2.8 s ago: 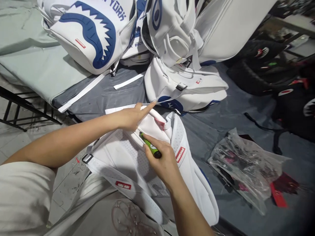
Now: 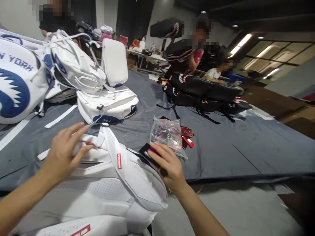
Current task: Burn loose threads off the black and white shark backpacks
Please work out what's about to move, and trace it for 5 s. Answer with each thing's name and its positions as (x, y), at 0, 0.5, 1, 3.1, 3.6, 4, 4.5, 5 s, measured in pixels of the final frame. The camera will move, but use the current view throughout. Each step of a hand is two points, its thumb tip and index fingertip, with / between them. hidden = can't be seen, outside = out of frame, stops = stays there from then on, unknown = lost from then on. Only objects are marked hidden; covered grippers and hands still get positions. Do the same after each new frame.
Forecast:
green and black lighter: (163, 172) (127, 177) (101, 164) hidden hidden (176, 147) (117, 155) (118, 159)
white and blue shark backpack: (94, 187) (88, 197) (89, 192) hidden hidden (212, 139) stops
white and blue shark backpack: (107, 105) (107, 105) (107, 105) (107, 105) (113, 105) (97, 141) (66, 175) (75, 174)
small black and pink card: (147, 152) (104, 168) (87, 164) hidden hidden hidden hidden hidden
left hand: (89, 144)/(88, 129) (94, 169)/(97, 171) (61, 178)/(52, 158) (133, 115)/(133, 99) (116, 114)/(117, 104) (45, 161)/(78, 155) (100, 188)/(94, 169) (105, 151)/(105, 145)
right hand: (157, 161)/(147, 152) (119, 168)/(112, 164) (100, 164)/(91, 166) unknown

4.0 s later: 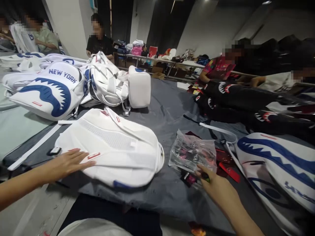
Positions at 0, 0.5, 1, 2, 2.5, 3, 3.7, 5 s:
green and black lighter: (205, 176) (128, 168) (129, 172) (137, 179) (140, 166) (138, 163) (138, 161) (127, 190)
white and blue shark backpack: (112, 147) (83, 173) (89, 175) (97, 169) (96, 165) (95, 162) (95, 161) (89, 191)
left hand: (69, 157)/(94, 158) (108, 197)/(105, 176) (117, 161)/(118, 155) (126, 143)/(120, 138) (122, 157)/(122, 156) (121, 158)/(120, 161) (123, 158)/(121, 160) (109, 162)/(105, 161)
right hand: (198, 172)/(196, 165) (107, 172)/(108, 173) (124, 169)/(129, 168) (132, 175)/(136, 177) (143, 158)/(139, 154) (129, 158)/(129, 161) (128, 157)/(129, 160) (126, 183)/(117, 175)

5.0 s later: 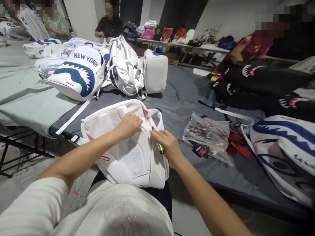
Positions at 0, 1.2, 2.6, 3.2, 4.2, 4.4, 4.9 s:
green and black lighter: (159, 144) (143, 144) (142, 135) (140, 135) stops
white and blue shark backpack: (127, 146) (134, 156) (133, 150) stops
left hand: (140, 128)/(137, 126) (118, 128)/(120, 124) (134, 125)/(139, 114) (131, 127)/(135, 113) (130, 127)/(135, 114) (130, 126)/(134, 113) (127, 132)/(135, 113)
right hand: (157, 139)/(150, 134) (137, 141)/(131, 138) (139, 136)/(135, 134) (137, 135)/(132, 134) stops

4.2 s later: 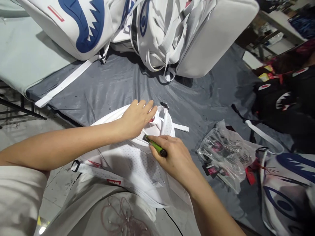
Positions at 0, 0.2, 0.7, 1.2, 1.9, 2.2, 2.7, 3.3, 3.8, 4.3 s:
green and black lighter: (156, 146) (155, 146) (155, 146) (144, 142) (137, 138) (140, 139) (139, 140) (139, 139) (140, 139) (142, 139)
white and blue shark backpack: (138, 161) (138, 161) (140, 165) (148, 173) (145, 165) (145, 164) (144, 165) stops
left hand: (144, 126)/(157, 107) (144, 124)/(156, 107) (137, 132)/(157, 108) (127, 124)/(148, 100) (125, 123)/(141, 97) stops
right hand: (151, 145)/(146, 139) (151, 144)/(146, 138) (151, 145)/(146, 139) (139, 142)/(135, 133) (135, 139)/(131, 130) (134, 138)/(131, 130) (135, 139)/(129, 129) (135, 140)/(127, 131) (134, 139)/(130, 130) (135, 137)/(131, 130)

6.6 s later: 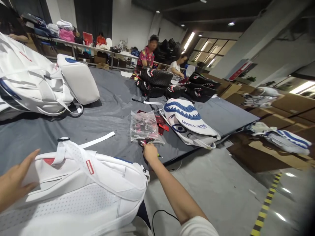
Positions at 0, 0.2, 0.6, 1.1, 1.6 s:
green and black lighter: hidden hidden (96, 198) (70, 178) (61, 191)
white and blue shark backpack: hidden hidden (59, 225) (67, 211) (57, 221)
small black and pink card: (143, 143) (138, 144) (60, 186) (33, 187) (36, 201)
right hand: (147, 149)/(144, 148) (145, 149)/(138, 143) (84, 192)/(71, 185) (68, 174)/(53, 179) (63, 188)/(56, 195)

